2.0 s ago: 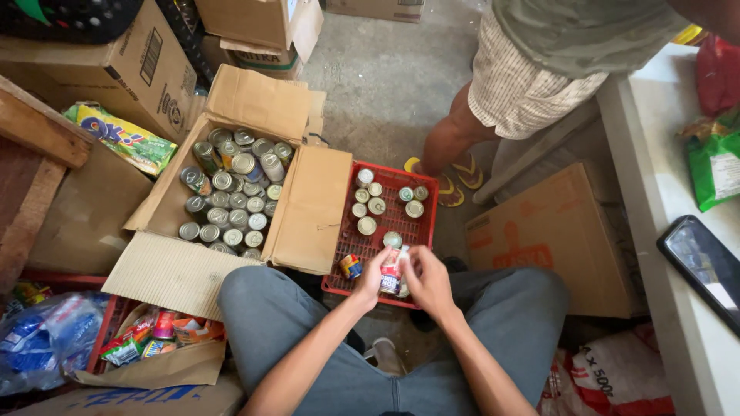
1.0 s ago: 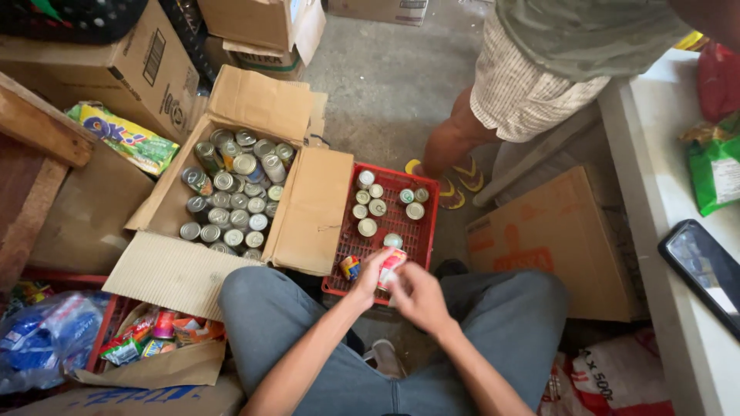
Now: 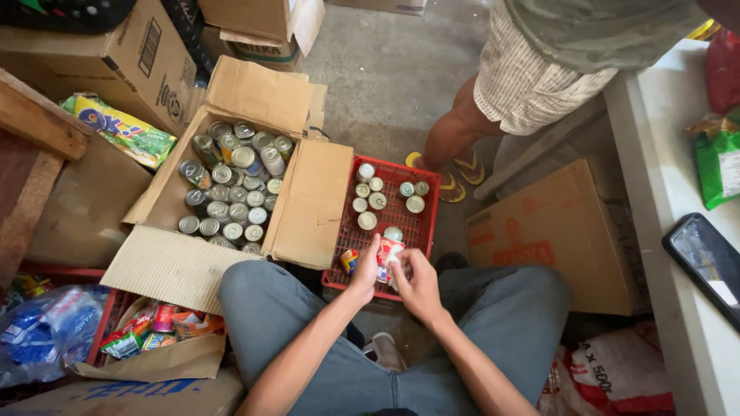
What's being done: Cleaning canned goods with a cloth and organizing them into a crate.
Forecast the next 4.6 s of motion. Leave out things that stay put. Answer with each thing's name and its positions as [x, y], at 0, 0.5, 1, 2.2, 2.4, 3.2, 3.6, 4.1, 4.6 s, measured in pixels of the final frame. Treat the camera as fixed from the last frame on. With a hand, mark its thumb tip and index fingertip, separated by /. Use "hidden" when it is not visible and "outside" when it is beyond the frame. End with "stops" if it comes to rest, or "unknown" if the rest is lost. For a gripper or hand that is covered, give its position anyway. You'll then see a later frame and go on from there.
red and white labeled can: [387, 258] [387, 256] [387, 258] [388, 263] [384, 266] [385, 265] [367, 244] [375, 246] [373, 244]
small white cloth: [394, 263] [393, 263] [402, 244] [402, 276] [400, 279] [401, 281] [412, 249] [390, 260] [388, 257]
left hand: [376, 234]/[384, 249] [380, 236]/[387, 251] [374, 234]/[386, 249] [398, 265]/[393, 244] [397, 266]/[392, 246] [395, 264]/[392, 244] [348, 215]/[365, 227] [366, 223]/[370, 238] [368, 224]/[370, 238]
right hand: [391, 263]/[395, 260] [390, 266]/[395, 262] [400, 250]/[402, 247] [402, 256]/[412, 259] [399, 271]/[401, 268] [403, 269]/[406, 263] [414, 238]/[415, 239] [391, 254]/[392, 252] [383, 260]/[385, 263]

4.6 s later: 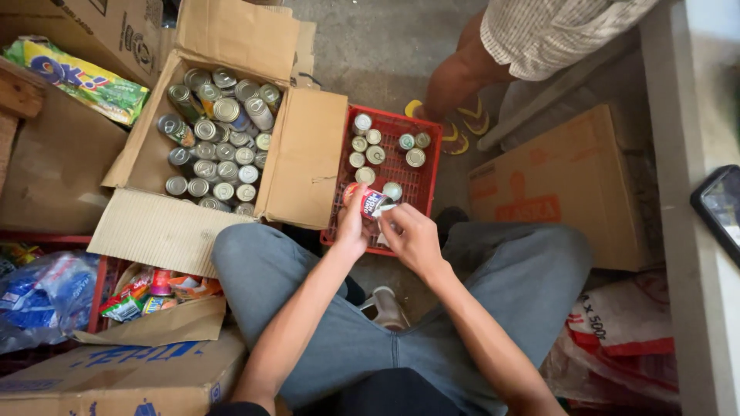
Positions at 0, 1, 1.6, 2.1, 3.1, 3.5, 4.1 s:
red and white labeled can: [369, 202] [371, 205] [375, 208] [376, 209] [378, 221] [375, 209] [382, 220]
small white cloth: [385, 216] [381, 232] [383, 235] [390, 226] [387, 223] [376, 228] [391, 205]
left hand: [364, 182]/[365, 197] [367, 180]/[366, 195] [366, 179]/[363, 195] [369, 178]/[367, 195] [378, 192]/[388, 198] [368, 187]/[382, 197] [375, 185]/[392, 196]
right hand: [380, 220]/[383, 223] [381, 226]/[384, 228] [385, 232]/[390, 229] [395, 220]/[401, 220] [388, 219]/[388, 213] [376, 228]/[378, 220] [389, 206]/[395, 198]

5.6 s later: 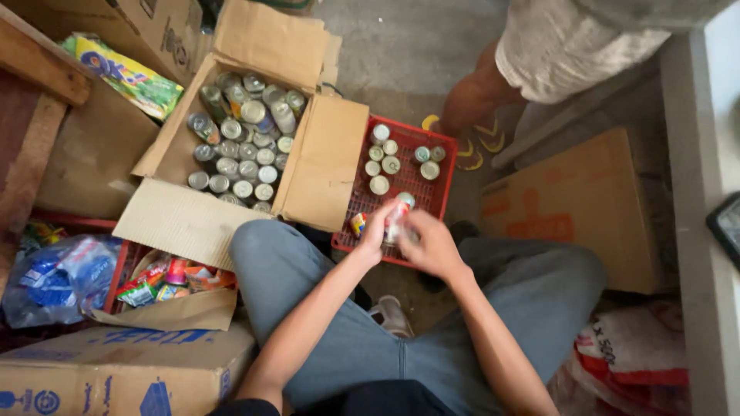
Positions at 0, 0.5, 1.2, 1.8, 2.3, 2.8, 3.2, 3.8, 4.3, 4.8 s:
red and white labeled can: [394, 221] [393, 226] [395, 220] [415, 208] [289, 147] [198, 158] [195, 138] stops
small white cloth: [400, 230] [405, 223] [403, 225] [436, 212] [413, 224] [394, 214] [385, 215] [398, 211] [409, 217] [419, 202]
left hand: [396, 197]/[400, 206] [397, 196]/[397, 208] [404, 197]/[405, 207] [413, 196]/[416, 200] [305, 147]/[284, 138] [211, 160]/[183, 156] [207, 149]/[178, 152] [248, 84]/[248, 95] [398, 190]/[404, 180] [412, 211]/[406, 197]
right hand: [399, 238]/[399, 227] [402, 228]/[404, 217] [401, 236]/[404, 226] [442, 204]/[443, 204] [415, 216]/[416, 216] [395, 211]/[397, 211] [386, 208]/[388, 208] [401, 207]/[402, 204] [409, 216]/[409, 215] [422, 200]/[421, 199]

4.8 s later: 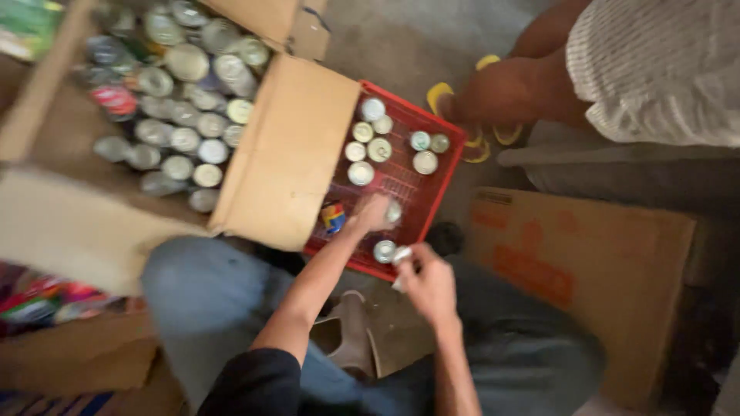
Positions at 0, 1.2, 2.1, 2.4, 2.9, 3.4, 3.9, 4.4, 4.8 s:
small white cloth: [400, 262] [362, 315] [379, 284] [366, 281] [366, 293] [349, 305] [387, 293] [357, 320] [339, 315]
blue labeled can: [390, 211] [365, 279] [359, 275] [351, 265] [353, 273] [356, 276] [360, 279] [360, 272] [352, 276]
left hand: [390, 228]/[387, 208] [364, 261]/[365, 257] [357, 249]/[366, 252] [350, 244]/[346, 245] [358, 248]/[351, 245] [349, 249]/[352, 252] [354, 255]/[362, 255] [345, 249]/[352, 249] [341, 252]/[347, 255]
right hand: [405, 264]/[404, 258] [357, 317]/[367, 316] [373, 289]/[381, 283] [364, 293]/[370, 285] [367, 304]/[370, 297] [350, 312]/[356, 313] [385, 296]/[391, 290] [347, 326]/[351, 318] [340, 324]/[345, 323]

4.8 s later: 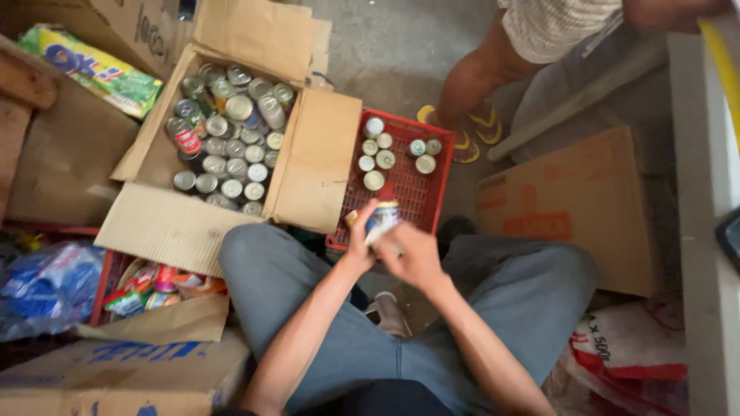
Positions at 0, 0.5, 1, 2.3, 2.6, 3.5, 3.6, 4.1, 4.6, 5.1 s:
small white cloth: [377, 233] [408, 207] [376, 237] [395, 220] [401, 214] [387, 229] [394, 207] [393, 230] [381, 218] [400, 214]
left hand: [372, 197]/[378, 205] [382, 201]/[387, 201] [371, 195]/[372, 206] [375, 193]/[382, 199] [380, 197]/[378, 206] [380, 192]/[388, 194] [387, 197]/[394, 199] [366, 186]/[377, 196] stops
right hand: [380, 241]/[383, 239] [408, 211]/[414, 214] [377, 239]/[383, 241] [391, 225]/[394, 219] [395, 219]/[398, 213] [382, 235]/[383, 226] [391, 215]/[398, 207] [387, 234]/[391, 232] [382, 223]/[385, 216] [397, 219]/[397, 212]

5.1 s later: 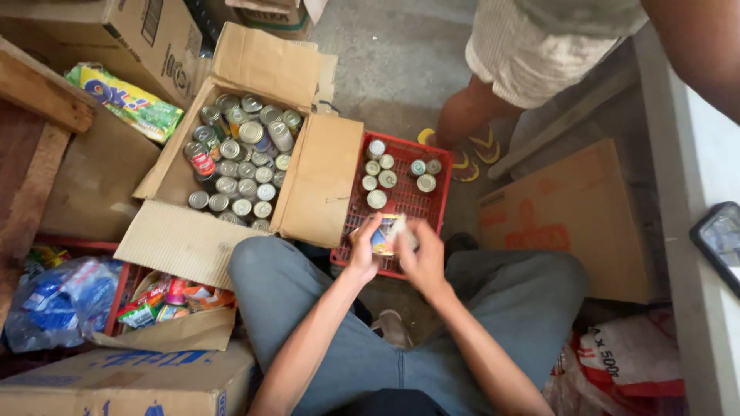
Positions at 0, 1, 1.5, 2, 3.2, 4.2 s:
small white cloth: [402, 231] [405, 221] [401, 233] [393, 244] [399, 237] [405, 223]
right hand: [399, 236]/[400, 230] [401, 225]/[407, 222] [396, 238]/[402, 234] [385, 248]/[390, 239] [396, 244]/[400, 241] [403, 227]/[407, 226]

